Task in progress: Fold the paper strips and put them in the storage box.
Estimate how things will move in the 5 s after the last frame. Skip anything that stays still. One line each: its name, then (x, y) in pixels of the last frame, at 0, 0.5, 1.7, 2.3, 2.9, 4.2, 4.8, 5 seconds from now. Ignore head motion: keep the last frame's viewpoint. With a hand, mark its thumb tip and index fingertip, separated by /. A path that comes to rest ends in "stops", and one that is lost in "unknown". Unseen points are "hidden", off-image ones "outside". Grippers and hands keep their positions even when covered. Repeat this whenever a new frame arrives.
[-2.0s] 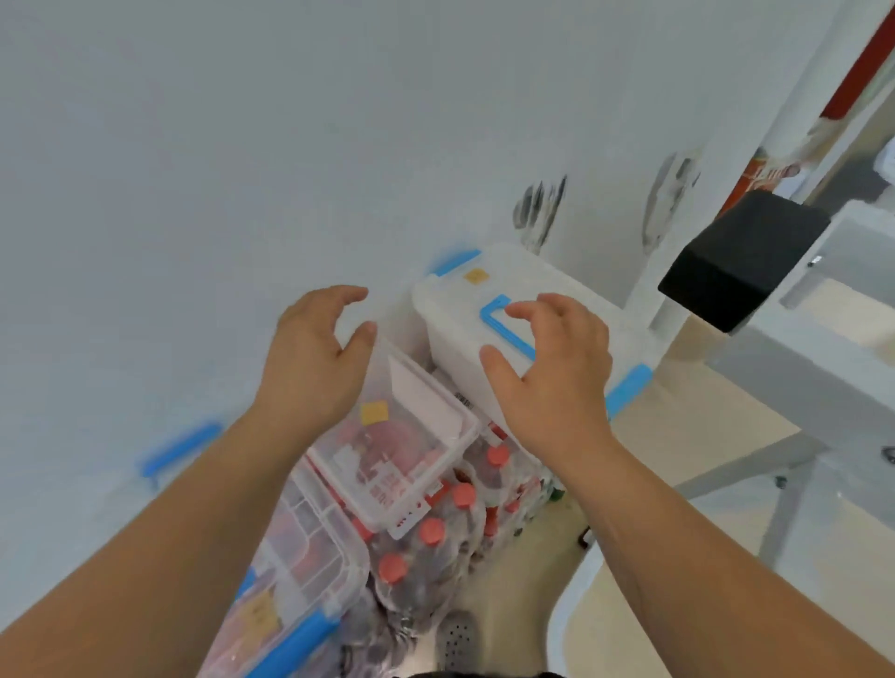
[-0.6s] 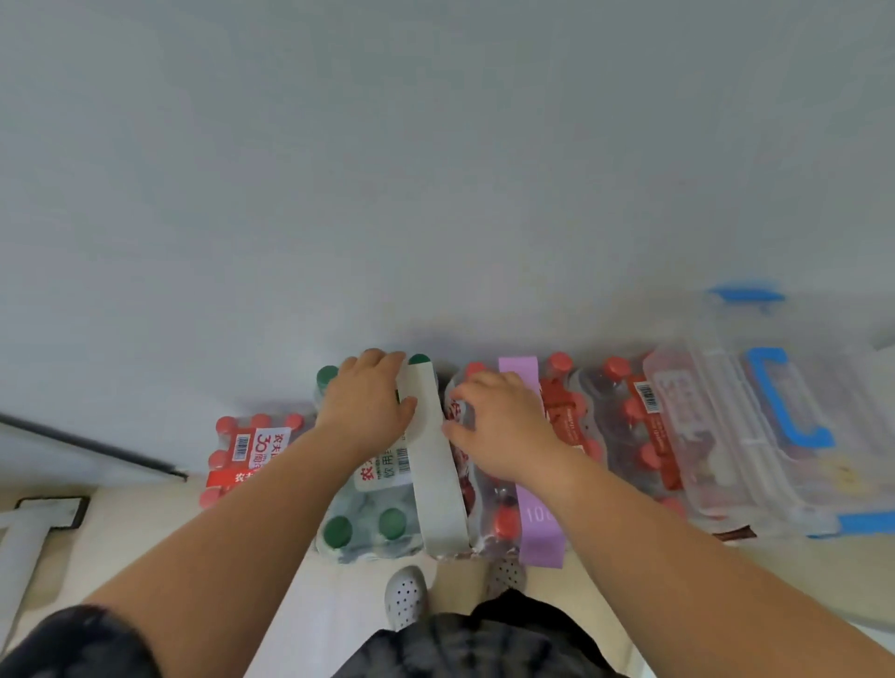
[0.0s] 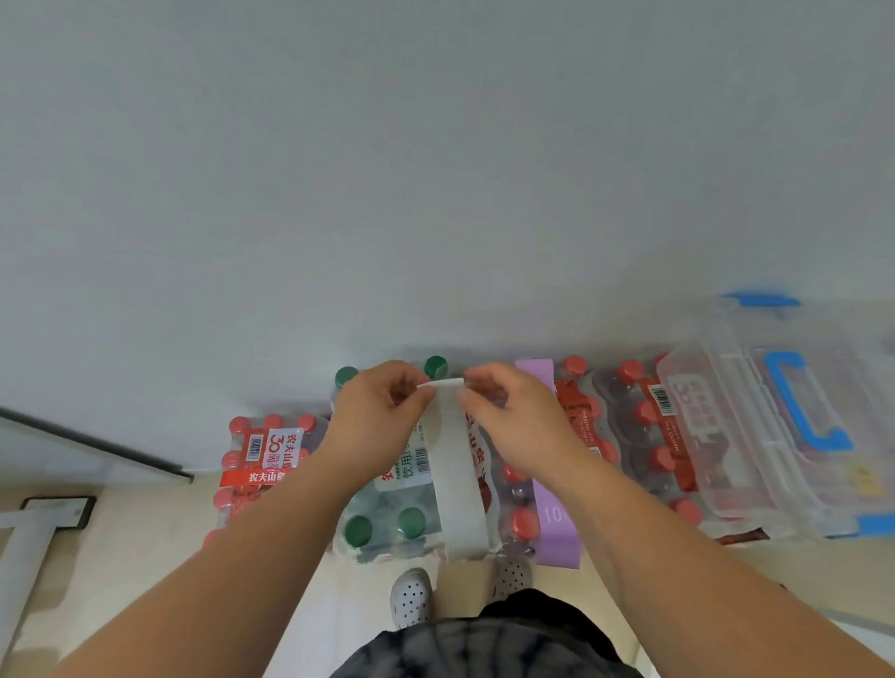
white paper strip: (456, 468) (487, 562) outside outside outside outside outside outside
left hand: (427, 387)/(430, 392) (468, 511)/(482, 515) outside outside outside outside outside outside
right hand: (460, 391)/(460, 377) (504, 508)/(502, 503) outside outside outside outside outside outside

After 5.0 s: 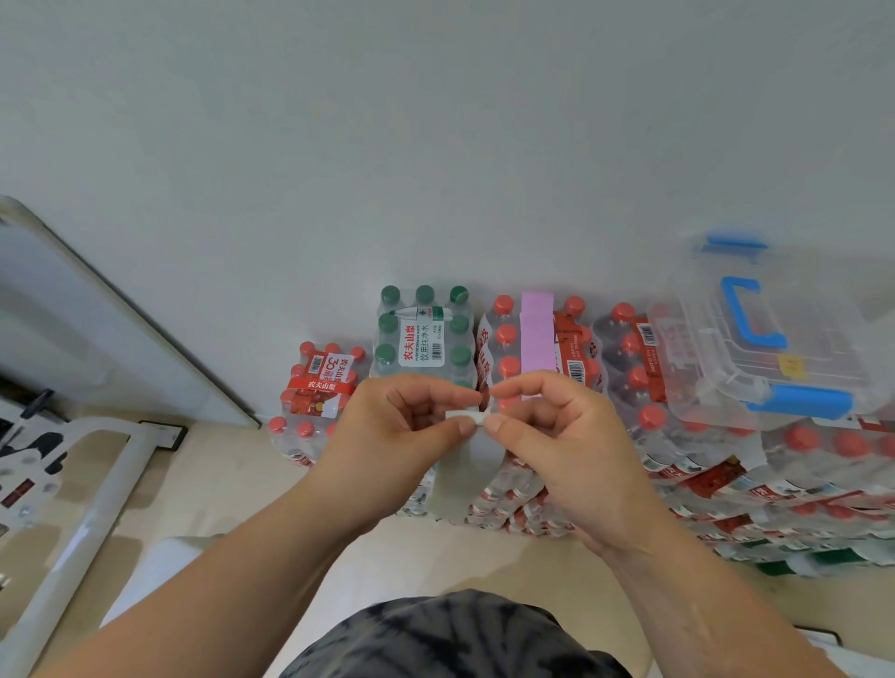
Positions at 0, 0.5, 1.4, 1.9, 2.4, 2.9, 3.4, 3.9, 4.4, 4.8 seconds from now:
white paper strip: (466, 466) (482, 464) (472, 470) (481, 462) (482, 457) (470, 465) (484, 449) (488, 446) (479, 442) (476, 450)
left hand: (469, 418)/(483, 400) (469, 410)/(483, 405) (467, 417)/(480, 409) (464, 409)/(475, 409) (481, 399)/(487, 384) (466, 405)/(478, 392) (477, 397)/(488, 385) (472, 402)/(489, 387) (472, 395)/(479, 380) (478, 399)/(478, 378)
right hand: (487, 421)/(489, 401) (486, 411)/(485, 411) (486, 414)/(482, 406) (476, 413)/(480, 405) (485, 407)/(490, 391) (479, 402)/(481, 401) (487, 401)/(490, 385) (483, 410)/(488, 397) (484, 400)/(487, 386) (497, 382)/(491, 374)

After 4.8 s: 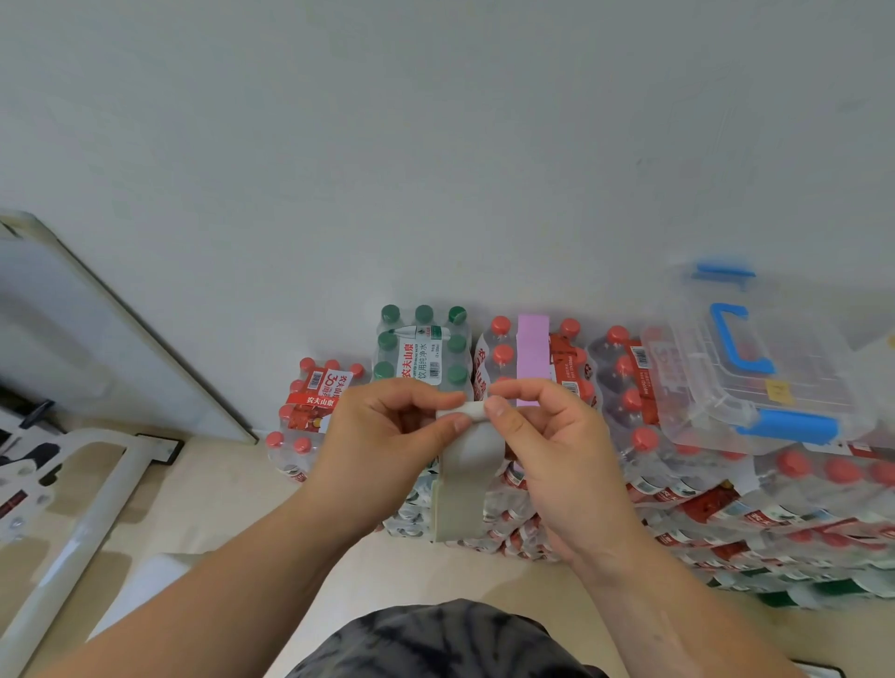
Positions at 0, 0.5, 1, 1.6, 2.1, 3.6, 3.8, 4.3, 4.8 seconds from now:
white paper strip: (467, 467) (473, 457) (483, 450) (492, 442) (474, 428) (474, 420) (476, 414) (481, 416) (482, 399)
left hand: (470, 417)/(470, 396) (465, 413)/(473, 388) (468, 410)/(474, 385) (475, 405)/(480, 380) (461, 386)/(468, 370) (454, 374)/(465, 358) (455, 370)/(466, 356) (459, 368)/(470, 352) (453, 354)/(462, 346)
right hand: (489, 400)/(484, 392) (488, 404)/(492, 389) (490, 406)/(495, 386) (500, 391)/(502, 394) (489, 405)/(500, 382) (491, 405)/(503, 366) (484, 405)/(500, 364) (489, 398)/(498, 391) (495, 397)/(499, 400)

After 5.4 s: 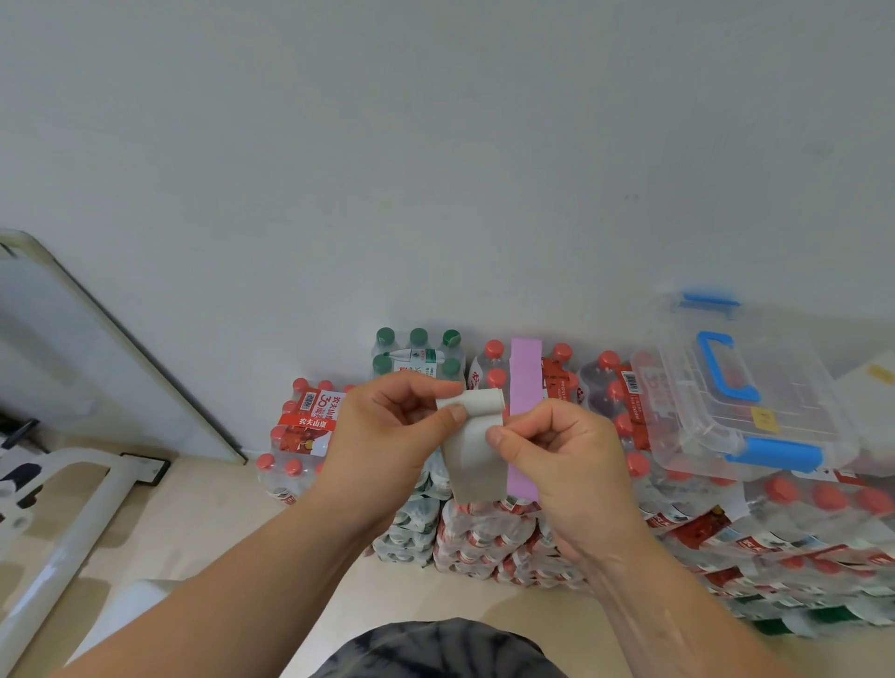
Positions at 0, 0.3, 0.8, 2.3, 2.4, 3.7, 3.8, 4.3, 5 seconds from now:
white paper strip: (474, 440) (487, 451) (496, 449) (499, 428) (497, 428) (513, 435) (515, 444) (538, 469) (588, 476)
left hand: (461, 408)/(464, 393) (464, 419)/(473, 402) (488, 419)/(496, 384) (490, 394)/(494, 376) (492, 396)/(495, 381) (503, 407)/(512, 382) (505, 411)/(516, 389) (538, 432)/(535, 411) (582, 441)/(573, 425)
right hand: (486, 434)/(497, 439) (505, 413)/(512, 418) (501, 407)/(501, 399) (512, 404)/(518, 402) (511, 408)/(518, 402) (531, 410)/(538, 416) (534, 413)/(541, 423) (557, 440)/(564, 446) (606, 453)/(614, 461)

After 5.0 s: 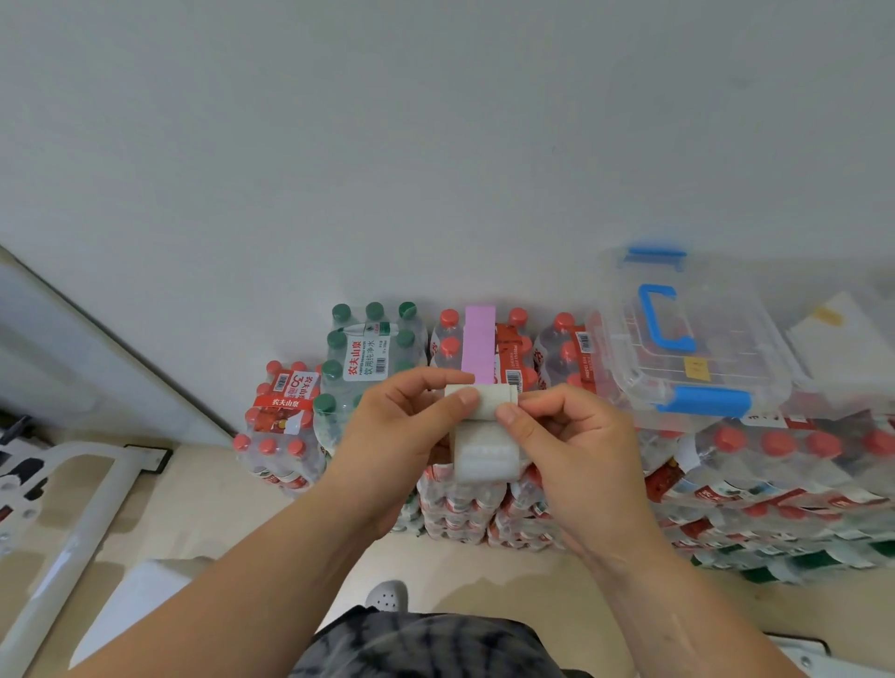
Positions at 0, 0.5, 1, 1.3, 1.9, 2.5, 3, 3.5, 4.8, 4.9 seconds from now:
white paper strip: (484, 431) (455, 369) (413, 324) (403, 324) (411, 333) (428, 339) (444, 334) (480, 371) outside outside
left hand: (473, 397)/(474, 382) (451, 371)/(453, 337) (418, 323)/(426, 295) (409, 314)/(430, 278) (392, 359)/(418, 307) (397, 352)/(419, 321) (442, 364)/(459, 328) (467, 392)/(523, 346) outside outside
right hand: (502, 407)/(509, 415) (471, 355)/(470, 370) (426, 313)/(428, 313) (417, 313)/(421, 301) (414, 316)/(443, 302) (447, 338)/(464, 307) (458, 317)/(476, 313) (470, 345)/(500, 349) outside outside

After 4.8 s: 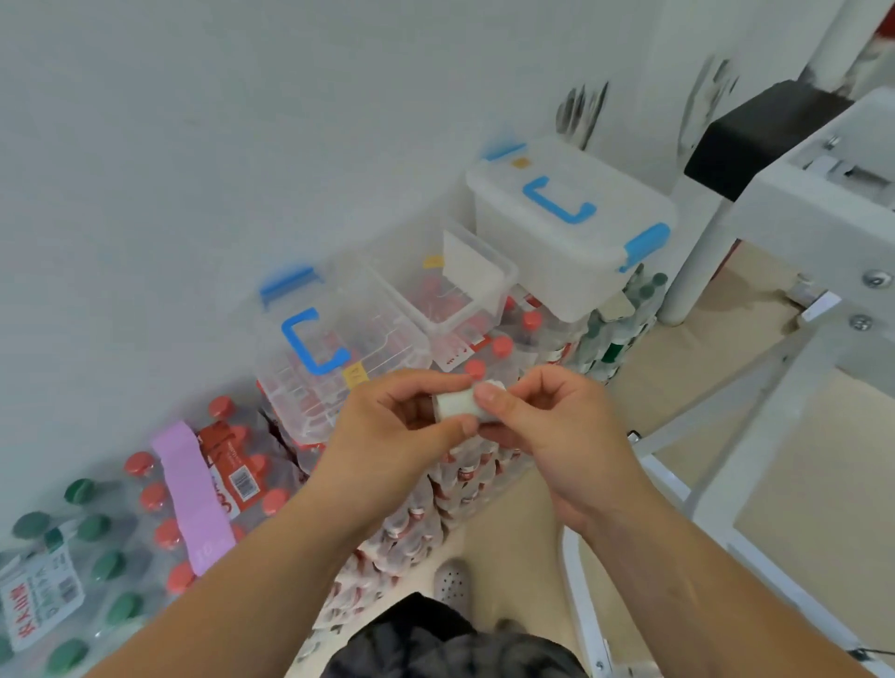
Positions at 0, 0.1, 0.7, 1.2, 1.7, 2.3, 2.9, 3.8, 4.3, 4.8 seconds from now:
white paper strip: (464, 404) (460, 371) (440, 254) (443, 268) (451, 277) (451, 273) (441, 246) (392, 183) (324, 125) (221, 82)
clear flat lid with yellow sticker: (436, 270) (436, 270) (436, 270) (436, 270) (436, 265) (434, 260) (438, 253) (442, 201) (413, 157) (345, 134)
left hand: (473, 423)/(473, 383) (468, 383)/(468, 351) (448, 264)/(465, 218) (437, 288)/(460, 297) (457, 323)/(461, 303) (446, 320)/(451, 299) (443, 291)/(444, 279) (413, 215)/(413, 211) (359, 156)/(361, 154) (269, 104)/(274, 108)
right hand: (481, 390)/(500, 408) (475, 369)/(497, 376) (447, 252)/(472, 240) (475, 314)/(474, 322) (468, 317)/(463, 318) (461, 313)/(455, 316) (464, 312)/(456, 318) (460, 238)/(479, 227) (440, 196)/(475, 178) (419, 132)/(422, 88)

